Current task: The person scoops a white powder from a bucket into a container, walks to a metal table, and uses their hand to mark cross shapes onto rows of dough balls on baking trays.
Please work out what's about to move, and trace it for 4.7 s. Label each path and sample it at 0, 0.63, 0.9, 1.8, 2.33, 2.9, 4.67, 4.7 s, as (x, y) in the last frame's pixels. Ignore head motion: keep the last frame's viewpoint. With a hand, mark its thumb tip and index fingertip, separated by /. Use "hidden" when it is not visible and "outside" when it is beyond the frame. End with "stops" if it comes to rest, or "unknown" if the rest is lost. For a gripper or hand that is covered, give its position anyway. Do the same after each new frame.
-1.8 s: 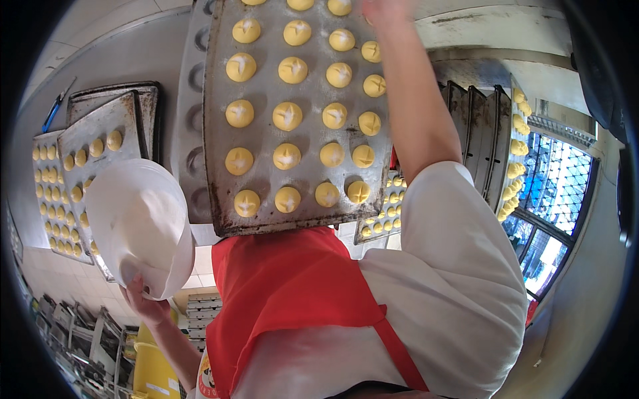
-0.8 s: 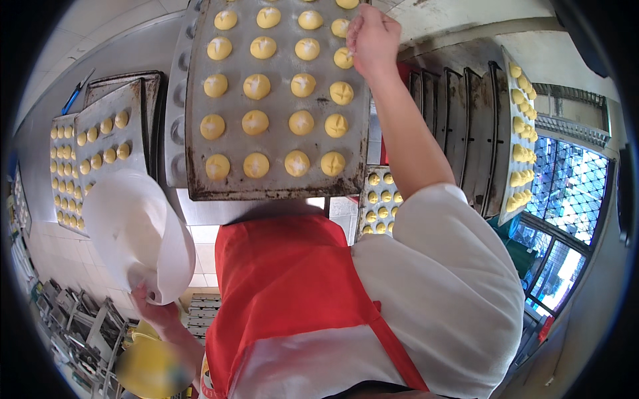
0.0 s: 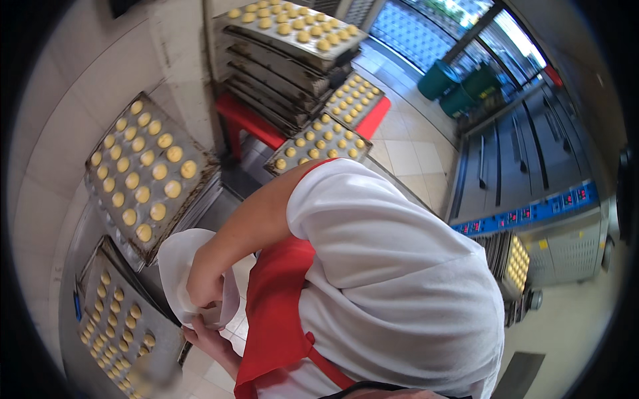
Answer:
translucent plastic container of white powder: (190, 274) (207, 269) (215, 287) (209, 289) (217, 268) (283, 231) (430, 94) (430, 91)
left hand: (196, 314)/(188, 308) (201, 310)/(190, 304) (219, 327)/(209, 323) (209, 329)/(201, 327) (200, 296)/(194, 280) (259, 252)/(257, 235) (424, 92)/(421, 91) (424, 89)/(420, 88)
right hand: (226, 298)/(217, 302) (137, 195)/(149, 198) (149, 88)/(157, 93) (161, 122)/(169, 130) (198, 252)/(208, 251) (285, 249)/(271, 232) (437, 93)/(437, 91) (437, 90)/(437, 89)

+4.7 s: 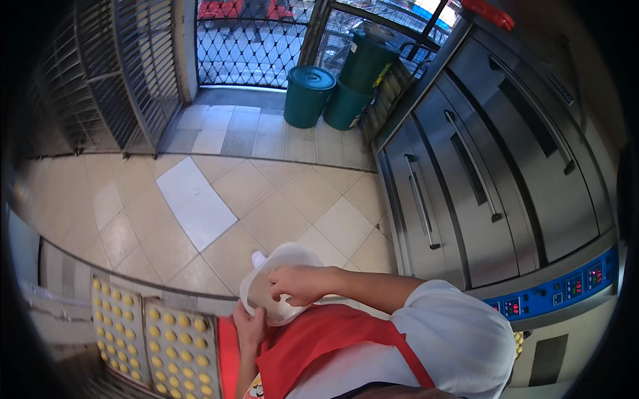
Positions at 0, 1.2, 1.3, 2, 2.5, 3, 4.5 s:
translucent plastic container of white powder: (278, 283) (234, 83) (235, 78) (226, 54) (237, 56) (255, 75) (360, 194)
left hand: (261, 308)/(256, 296) (223, 86)/(219, 87) (223, 81)/(221, 82) (214, 55)/(215, 55) (226, 56)/(224, 57) (256, 79)/(250, 83) (376, 191)/(373, 201)
right hand: (288, 295)/(286, 296) (241, 77)/(233, 77) (240, 73)/(232, 73) (228, 54)/(223, 52) (242, 54)/(234, 52) (265, 71)/(253, 72) (359, 176)/(360, 184)

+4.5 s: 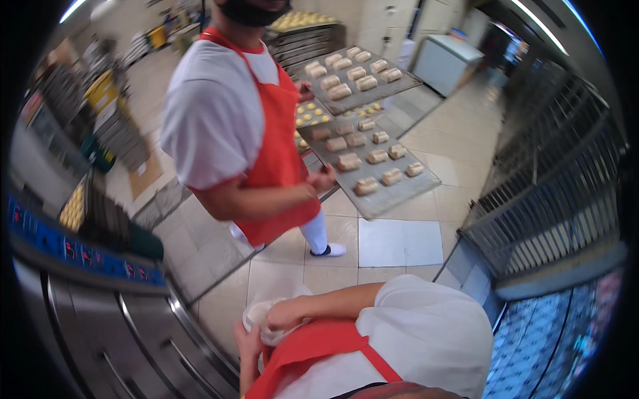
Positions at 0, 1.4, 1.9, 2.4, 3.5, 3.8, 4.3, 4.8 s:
translucent plastic container of white powder: (272, 315) (206, 104) (213, 75) (218, 70) (226, 63) (226, 64) (223, 67) (224, 70)
left hand: (257, 326)/(254, 318) (191, 106)/(195, 107) (200, 74)/(206, 75) (204, 69)/(208, 70) (212, 61)/(216, 62) (212, 61)/(216, 63) (208, 64)/(211, 66) (209, 66)/(212, 69)
right hand: (286, 333)/(280, 329) (203, 88)/(205, 92) (270, 2)/(267, 5) (277, 7)/(275, 8) (298, 3)/(296, 4) outside (319, 1)/(316, 3) (325, 6)/(325, 10)

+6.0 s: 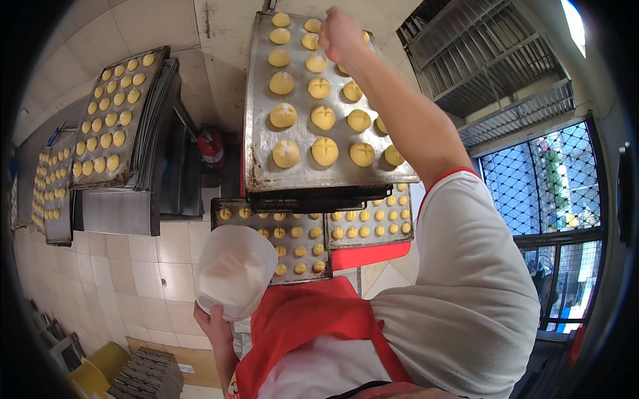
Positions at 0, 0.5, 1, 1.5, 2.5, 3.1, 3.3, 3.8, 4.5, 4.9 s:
translucent plastic container of white powder: (236, 271) (233, 280) (235, 289) (244, 286) (246, 274) (243, 275) (242, 275) (244, 272) (249, 268) (233, 275)
left hand: (217, 306)/(209, 291) (214, 313)/(209, 298) (217, 322)/(209, 307) (223, 317)/(216, 301) (226, 306)/(218, 290) (228, 310)/(214, 297) (228, 308)/(215, 296) (228, 303)/(215, 293) (231, 300)/(220, 284) (219, 309)/(204, 297)
right hand: (330, 14)/(331, 18) (345, 32)/(347, 40) (341, 71)/(344, 83) (385, 85)/(389, 98) (372, 14)/(371, 25) outside outside outside/(366, 5) (386, 29)/(388, 36) (399, 48)/(403, 60)

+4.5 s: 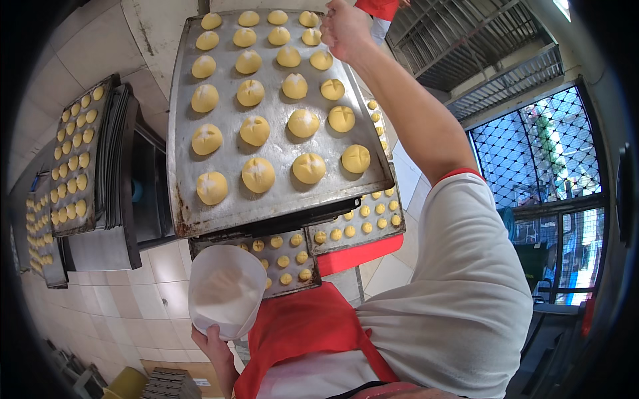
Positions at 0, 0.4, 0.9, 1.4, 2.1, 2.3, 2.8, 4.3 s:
translucent plastic container of white powder: (227, 291) (213, 300) (193, 322) (232, 330) (246, 349) (232, 343) (207, 351) (210, 338)
left hand: (213, 327)/(202, 311) (204, 336)/(190, 324) (193, 359)/(182, 346) (217, 356)/(210, 343) (238, 367)/(232, 357) (225, 364)/(220, 355) (200, 372)/(195, 362) (201, 365)/(195, 361)
right hand: (332, 4)/(335, 12) (346, 23)/(353, 36) (379, 52)/(383, 70) (250, 326)/(240, 316) (226, 353)/(237, 354) (215, 317)/(231, 325) (218, 254)/(220, 269) (208, 202)/(216, 215)

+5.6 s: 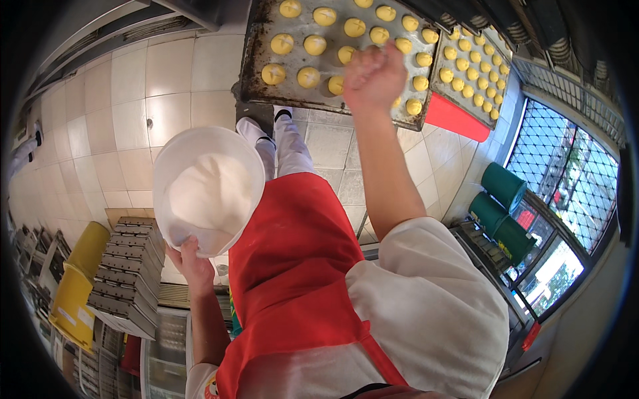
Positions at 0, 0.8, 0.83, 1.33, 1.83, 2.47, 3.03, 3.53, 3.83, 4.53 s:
translucent plastic container of white powder: (209, 191) (200, 179) (200, 179) (190, 158) (178, 148) (181, 158) (191, 164) (197, 163) (191, 159) (190, 136)
left hand: (188, 239)/(176, 225) (180, 226)/(169, 212) (179, 227)/(168, 213) (168, 206)/(160, 196) (160, 194)/(152, 182) (166, 209)/(158, 196) (170, 213)/(161, 194) (181, 213)/(168, 193) (177, 213)/(168, 199) (175, 187)/(166, 173)
right hand: (388, 44)/(379, 67) (416, 29)/(407, 41) (421, 26)/(412, 38) (422, 9)/(412, 9) (436, 21)/(428, 23) (439, 47)/(429, 56) (415, 82)/(404, 92) (452, 92)/(442, 102) (451, 72)/(443, 81) (457, 34)/(449, 35)

